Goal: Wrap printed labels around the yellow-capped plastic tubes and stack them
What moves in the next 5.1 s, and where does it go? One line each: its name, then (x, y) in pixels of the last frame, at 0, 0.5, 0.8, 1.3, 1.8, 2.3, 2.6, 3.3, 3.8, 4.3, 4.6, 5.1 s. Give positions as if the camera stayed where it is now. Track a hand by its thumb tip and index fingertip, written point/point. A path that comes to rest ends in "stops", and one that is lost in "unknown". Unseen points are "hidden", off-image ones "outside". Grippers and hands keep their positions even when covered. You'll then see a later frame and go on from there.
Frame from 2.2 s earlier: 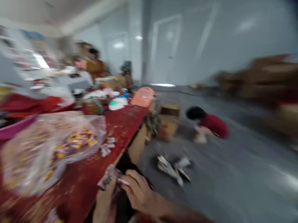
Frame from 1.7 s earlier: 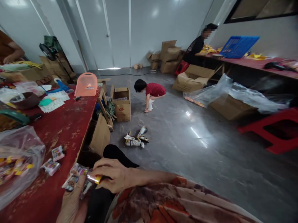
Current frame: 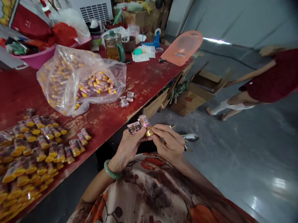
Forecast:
bunch of printed label sleeves: (134, 128) (130, 126) (129, 124) (132, 123) (132, 120) (117, 145) (80, 156) (72, 167) (72, 161) (76, 148) (84, 134) (87, 136)
yellow-capped plastic tube: (146, 126) (142, 124) (140, 122) (141, 120) (141, 117) (123, 137) (88, 137) (80, 140) stops
yellow-capped plastic tube: hidden hidden hidden hidden hidden hidden hidden hidden hidden (107, 93) (104, 129) (107, 127)
left hand: (148, 128)/(146, 128) (144, 126)/(144, 125) (141, 124)/(143, 123) (147, 125)/(143, 122) (145, 122)/(140, 119) (127, 143)/(128, 139) (90, 148)/(95, 144) (73, 161)/(80, 157) (76, 154)/(82, 153) (84, 139)/(82, 141) (94, 130)/(94, 131) (93, 132)/(92, 130)
right hand: (155, 133)/(150, 129) (153, 131)/(149, 129) (151, 131)/(148, 128) (151, 129)/(147, 127) (148, 127)/(146, 127) (124, 140)/(126, 135) (85, 138)/(88, 133) (77, 141)/(79, 135) (102, 96)/(102, 97) (107, 95)/(105, 93) (98, 137)/(100, 129) (103, 130)/(102, 125)

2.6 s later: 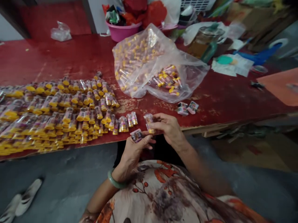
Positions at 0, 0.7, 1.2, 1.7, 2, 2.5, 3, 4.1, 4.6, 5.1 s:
bunch of printed label sleeves: (136, 136) (123, 140) (125, 134) (135, 126) (149, 119) (148, 122) (146, 122) (145, 125) (148, 130) (147, 131)
yellow-capped plastic tube: (150, 123) (130, 118) stops
yellow-capped plastic tube: hidden hidden hidden (177, 88) (168, 126) (172, 125) (173, 135) (160, 128) stops
left hand: (152, 136)/(151, 133) (126, 135)/(131, 135) (133, 132)/(132, 131) (148, 124)/(138, 122) (163, 121)/(157, 121) (159, 122)/(152, 118) (155, 120)/(149, 118) (160, 128)/(156, 126) (165, 134)/(160, 130) (167, 138)/(162, 132)
right hand: (149, 123)/(149, 119) (128, 118)/(131, 113) (168, 88)/(166, 89) (175, 90)/(174, 87) (159, 130)/(160, 121) (168, 127)/(163, 119) (169, 135)/(169, 131) (170, 138)/(167, 131) (171, 138)/(168, 138) (170, 138)/(169, 139)

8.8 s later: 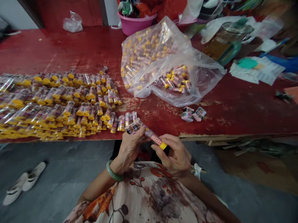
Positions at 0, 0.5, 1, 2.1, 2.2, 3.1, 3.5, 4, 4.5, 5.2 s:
bunch of printed label sleeves: (134, 128) (128, 132) (128, 137) (101, 140) (95, 141) (123, 135) (131, 130) (129, 130) (130, 135) (130, 133)
yellow-capped plastic tube: (156, 139) (141, 135) (141, 137) (112, 136) (103, 130) hidden hidden hidden hidden hidden
yellow-capped plastic tube: hidden hidden hidden hidden hidden hidden (170, 112) (149, 126) (152, 148) (154, 148)
left hand: (145, 127)/(143, 128) (140, 133)/(140, 132) (142, 138)/(142, 136) (107, 138)/(117, 137) (97, 135)/(111, 136) (129, 131)/(131, 131) (139, 130)/(135, 125) (137, 130)/(133, 125) (142, 132)/(138, 129) (137, 132)/(134, 128)
right hand: (155, 145)/(162, 140) (153, 142)/(149, 133) (150, 145)/(144, 138) (121, 143)/(109, 127) (112, 134)/(99, 118) (166, 83)/(169, 84) (167, 115)/(169, 116) (148, 133)/(148, 127) (146, 139)/(147, 138) (156, 149)/(155, 145)

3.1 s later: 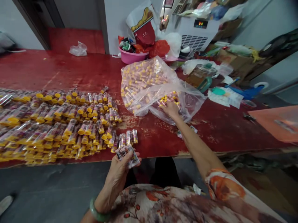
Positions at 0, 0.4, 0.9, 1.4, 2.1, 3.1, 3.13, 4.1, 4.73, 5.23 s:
bunch of printed label sleeves: (127, 155) (135, 150) (133, 150) (135, 155) (135, 154) (131, 155) (131, 155) (131, 155) (135, 160) (133, 158)
yellow-capped plastic tube: hidden (170, 132) (152, 146) (158, 170) (161, 170) (160, 172) (160, 172) (148, 163) (147, 160) (144, 159)
left hand: (134, 151)/(134, 151) (144, 149)/(139, 144) (142, 149)/(136, 144) (147, 152)/(141, 149) (143, 152)/(138, 148) (142, 152)/(139, 152) (142, 152)/(139, 152) (144, 157)/(140, 155) (148, 165)/(146, 159) (142, 161)/(145, 160)
right hand: (162, 104)/(164, 105) (168, 134)/(170, 135) (153, 153)/(151, 146) (151, 160)/(151, 158) (163, 171)/(161, 167) (161, 177)/(165, 172) (161, 177)/(165, 171) (147, 173)/(155, 170) (155, 169)/(153, 167) (150, 176)/(154, 156)

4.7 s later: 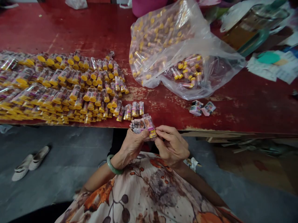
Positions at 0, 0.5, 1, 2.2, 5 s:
bunch of printed label sleeves: (138, 126) (135, 124) (136, 126) (108, 122) (100, 132)
left hand: (150, 130)/(149, 126) (145, 126)/(148, 127) (146, 129)/(148, 127) (115, 118)/(118, 119) (112, 128)/(111, 123)
right hand: (157, 135)/(155, 133) (151, 140)/(158, 122) (148, 138)/(149, 119) unknown

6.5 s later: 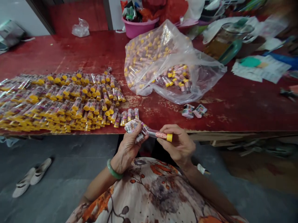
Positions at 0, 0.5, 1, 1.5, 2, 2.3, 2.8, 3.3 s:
bunch of printed label sleeves: (135, 128) (144, 128) (149, 132) (151, 134) (149, 133) (145, 132) (122, 130) (114, 130)
yellow-capped plastic tube: (160, 135) (162, 140) (163, 137) (164, 137) (162, 135) (157, 135) (133, 127) (121, 111)
left hand: (141, 124)/(139, 125) (155, 130)/(150, 128) (164, 142)/(161, 136) (166, 146)/(163, 139) (164, 142)/(161, 137) (159, 141)/(157, 137) (132, 130)/(133, 130) (118, 126)/(120, 126)
right hand: (160, 139)/(164, 134) (159, 144)/(168, 143) (169, 150)/(171, 143) (168, 145)/(168, 141) (167, 145)/(165, 139) (163, 145)/(161, 138) (131, 127)/(134, 118) (119, 110)/(123, 104)

